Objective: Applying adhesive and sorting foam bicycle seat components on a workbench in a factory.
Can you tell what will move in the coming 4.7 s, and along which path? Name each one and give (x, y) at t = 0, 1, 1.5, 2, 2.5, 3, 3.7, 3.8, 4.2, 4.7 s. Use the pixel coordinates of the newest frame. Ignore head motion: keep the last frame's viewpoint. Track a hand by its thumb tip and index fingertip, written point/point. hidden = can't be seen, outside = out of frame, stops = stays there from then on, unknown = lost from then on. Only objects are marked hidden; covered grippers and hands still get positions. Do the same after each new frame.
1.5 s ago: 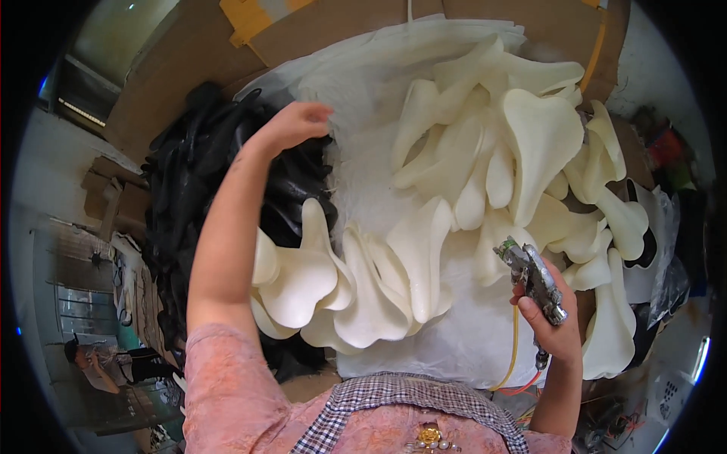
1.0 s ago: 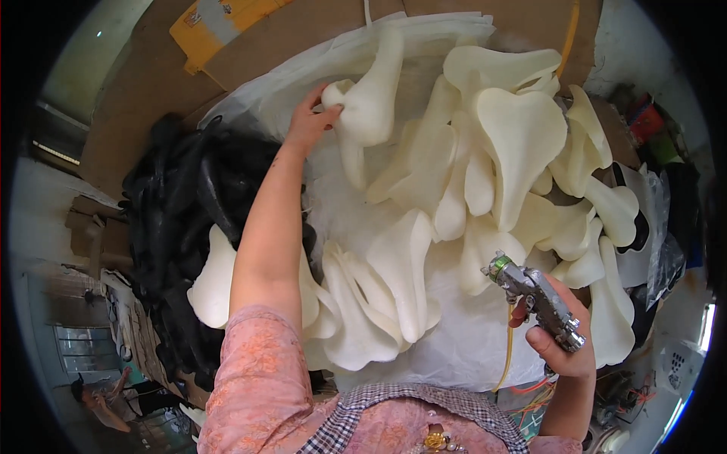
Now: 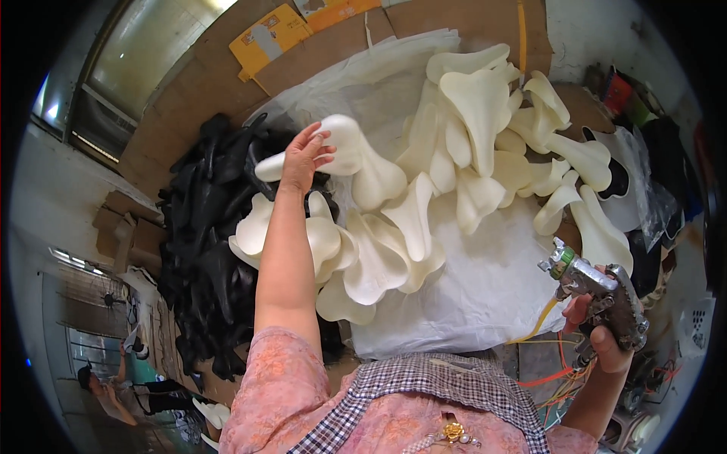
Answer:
metal spray gun: (600, 293) (515, 274) (489, 233) (561, 276) (604, 273) (570, 227) (555, 204) (582, 197) (628, 266) (559, 270)
white foam saddle pad: (327, 148) (319, 163) (325, 123) (390, 250) (404, 241) (412, 230) stops
white foam saddle pad: (377, 176) (377, 176) (377, 176) (377, 176) (377, 176) (377, 176) (358, 131) (372, 133) (378, 162) (319, 226)
left hand: (321, 137)/(323, 125) (359, 158)/(351, 132) (323, 125)/(298, 99) (390, 291)/(357, 268) (393, 283)/(375, 258) (357, 192)/(344, 177) (335, 155)/(323, 135) (348, 166)/(333, 144) (358, 194)/(339, 173) (294, 259)/(277, 261)
right hand: (593, 337)/(593, 268) (502, 296)/(511, 256) (482, 260)/(480, 219) (565, 308)/(548, 256) (608, 306)/(590, 253) (574, 259)/(560, 210) (564, 232)/(549, 186) (590, 228)/(574, 179) (630, 302)/(616, 242) (551, 286)/(554, 256)

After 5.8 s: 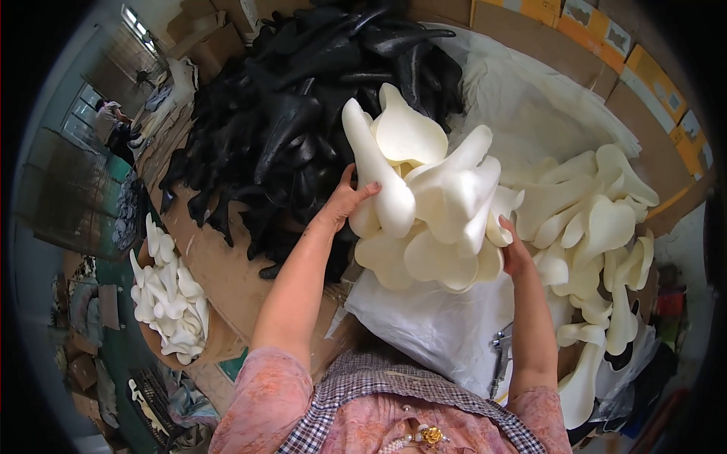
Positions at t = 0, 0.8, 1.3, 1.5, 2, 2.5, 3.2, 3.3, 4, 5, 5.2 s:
bunch of white foam saddle pads: (429, 193) (250, 233) (157, 315) (173, 322) (180, 318) (174, 312) stops
white foam saddle pad: hidden hidden hidden hidden hidden (386, 251) (490, 223) (489, 223) (292, 259) hidden hidden
left hand: (381, 185)/(361, 171) (197, 320)/(175, 267) (146, 346)/(144, 343) (169, 346)/(167, 353) (169, 362)/(177, 356) (203, 345)/(185, 342) (210, 344)/(192, 343) (208, 343)/(190, 343) (217, 367)/(204, 369) (442, 244)/(447, 232) (508, 216)/(508, 202)
right hand: (501, 216)/(480, 224) (397, 215)/(388, 210) (174, 297)/(176, 286) (189, 298)/(195, 291) (164, 311)/(164, 299) (380, 309)/(398, 300) (502, 249)/(503, 247) (498, 251)/(501, 249) (294, 295)/(290, 282) (513, 301)/(541, 296) (532, 285)/(552, 272)

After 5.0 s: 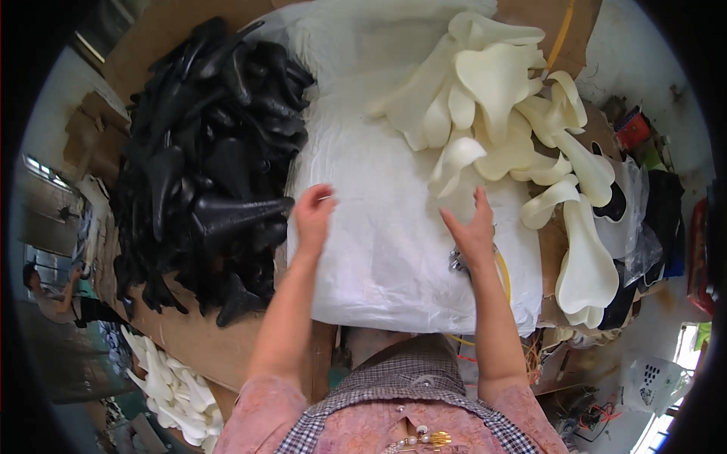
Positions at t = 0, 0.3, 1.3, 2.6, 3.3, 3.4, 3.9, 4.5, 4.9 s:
metal spray gun: (459, 261) (459, 261) (519, 262) (492, 230) (546, 274) (551, 281) (516, 300) (565, 271) (595, 286)
white foam saddle pad: (457, 162) (473, 153) (451, 197) (451, 197) (451, 197) (451, 197) (370, 160) (319, 185) hidden
white foam saddle pad: hidden hidden (386, 48) (324, 140) (305, 144) (303, 150) (303, 150) (303, 150) hidden
white foam saddle pad: (498, 82) (498, 82) (498, 82) (498, 82) (498, 82) (498, 82) (498, 82) (498, 82) (483, 88)
left hand: (331, 200)/(330, 186) (387, 136)/(381, 125) (370, 88)/(372, 85) (330, 182)/(329, 169) (364, 176)/(357, 158) (423, 195)/(419, 182) (337, 186)/(339, 159) (322, 147)/(310, 126) (449, 87)/(443, 72)
right hand: (446, 213)/(475, 192) (455, 185)/(471, 161) (518, 283)/(524, 253) (469, 261)/(476, 204) (536, 293)/(543, 248) (544, 302)/(549, 258) (509, 335)/(514, 277) (558, 300)/(563, 245) (584, 302)/(600, 262)

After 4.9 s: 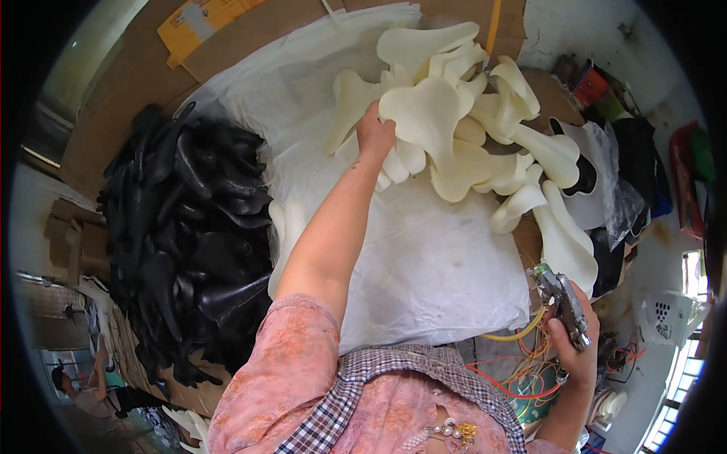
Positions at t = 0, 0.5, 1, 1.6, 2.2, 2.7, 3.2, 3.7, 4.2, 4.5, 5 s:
metal spray gun: (562, 304) (559, 303) (538, 278) (486, 254) (488, 260) (473, 224) (462, 226) (460, 223) (507, 257) (510, 264) (507, 265)
white foam saddle pad: (426, 116) (380, 121) (248, 236) stops
white foam saddle pad: hidden hidden (362, 146) (322, 175) (350, 265) (357, 282) stops
white foam saddle pad: (351, 104) (351, 104) (351, 104) (351, 104) (351, 104) (353, 104) (353, 150) (311, 161) (288, 177) stops
white foam saddle pad: hidden hidden hidden (372, 129) (372, 129) (372, 129) (372, 129) (372, 129) (360, 196) (373, 190) (351, 168)
left hand: (393, 121)/(382, 104) (331, 124)/(326, 106) (313, 152)/(312, 137) (303, 193)/(303, 190) (319, 232)/(317, 236) (343, 118)/(328, 112) (327, 140)/(320, 142) (292, 159)/(282, 142) (354, 186)/(378, 163) (366, 166)/(345, 145) (342, 208)/(332, 186)
right hand: (551, 325)/(565, 282) (547, 332)/(559, 282) (529, 307)/(536, 258) (480, 288)/(478, 236) (482, 292)/(481, 238) (467, 256)/(470, 208) (456, 258)/(458, 207) (452, 261)/(456, 204) (503, 298)/(508, 239) (504, 299)/(512, 242) (499, 300)/(505, 242)

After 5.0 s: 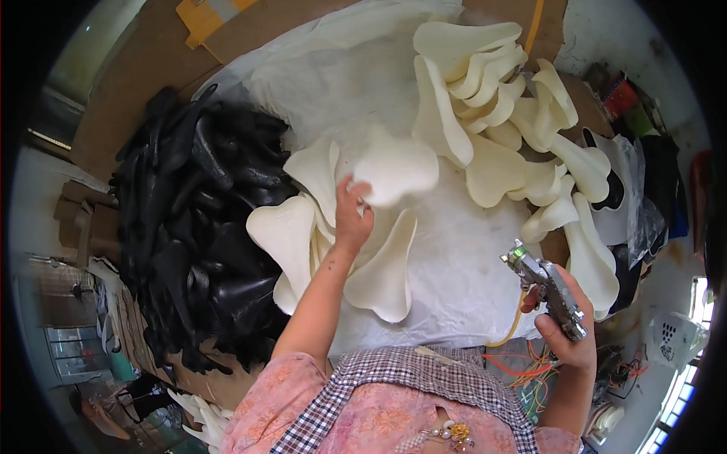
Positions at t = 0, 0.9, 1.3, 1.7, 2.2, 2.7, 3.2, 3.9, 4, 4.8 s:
metal spray gun: (548, 288) (577, 295) (590, 284) (569, 305) (549, 279) (576, 294) (592, 354) (611, 333) (607, 327) (626, 301)
white foam saddle pad: (392, 168) (351, 219) (376, 232) (376, 232) (376, 232) (376, 232) (376, 232) (376, 232) (376, 232) hidden
white foam saddle pad: (440, 116) (440, 116) (448, 116) (392, 143) (300, 218) (324, 211) stops
white foam saddle pad: (494, 173) (494, 173) (494, 173) (494, 173) (494, 173) (475, 170) (445, 220) (425, 294) stops
white foam saddle pad: (543, 182) (543, 182) (543, 182) (543, 182) (543, 182) (543, 182) (543, 182) (533, 178) (531, 179) (405, 236)
left hand: (373, 206)/(364, 181) (324, 206)/(311, 191) (427, 133)/(425, 115) (370, 153)/(370, 145) (284, 168)/(276, 182) (445, 191)/(442, 174) (415, 226)/(417, 210) (505, 172)/(498, 176) (501, 176)/(495, 176) (371, 261)/(348, 246)
right hand: (536, 322)/(547, 265) (572, 331)/(579, 272) (581, 318)/(595, 258) (559, 341)/(569, 282) (550, 295)/(557, 251) (575, 314)/(582, 265) (583, 393)/(599, 341) (614, 354)/(624, 318) (613, 348)/(622, 312) (635, 336)/(633, 287)

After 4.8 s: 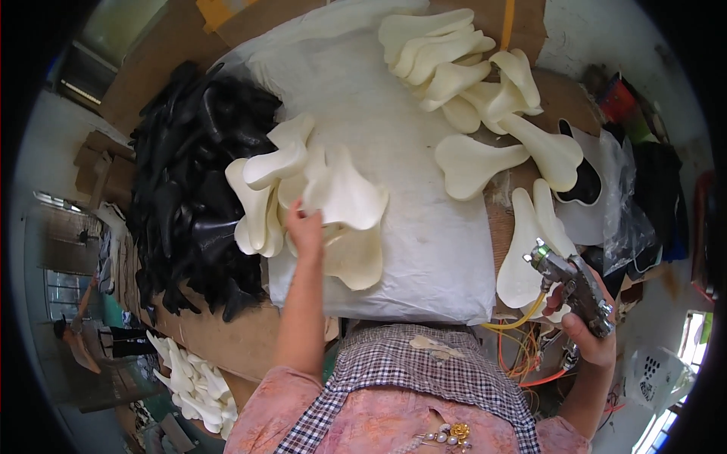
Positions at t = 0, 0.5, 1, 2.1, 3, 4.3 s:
metal spray gun: (571, 288) (578, 309) (585, 280) (434, 232) (434, 232) (464, 199)
white foam saddle pad: (344, 193) (303, 200) stops
white foam saddle pad: (474, 162) (474, 163) (416, 178) hidden hidden hidden
nested stack of white foam saddle pads: (437, 57) (437, 57) (437, 57) (437, 57) (397, 117) (388, 128)
left hand: (316, 213)/(300, 199) (459, 150)/(449, 127) (389, 187)/(382, 183) (215, 133)/(196, 126) (376, 139)/(376, 150) (374, 166)/(355, 157)
right hand: (566, 321)/(570, 260) (568, 329)/(571, 289) (580, 302)/(587, 256) (435, 221)/(449, 185) (457, 129)/(463, 123) (469, 231)/(466, 193)

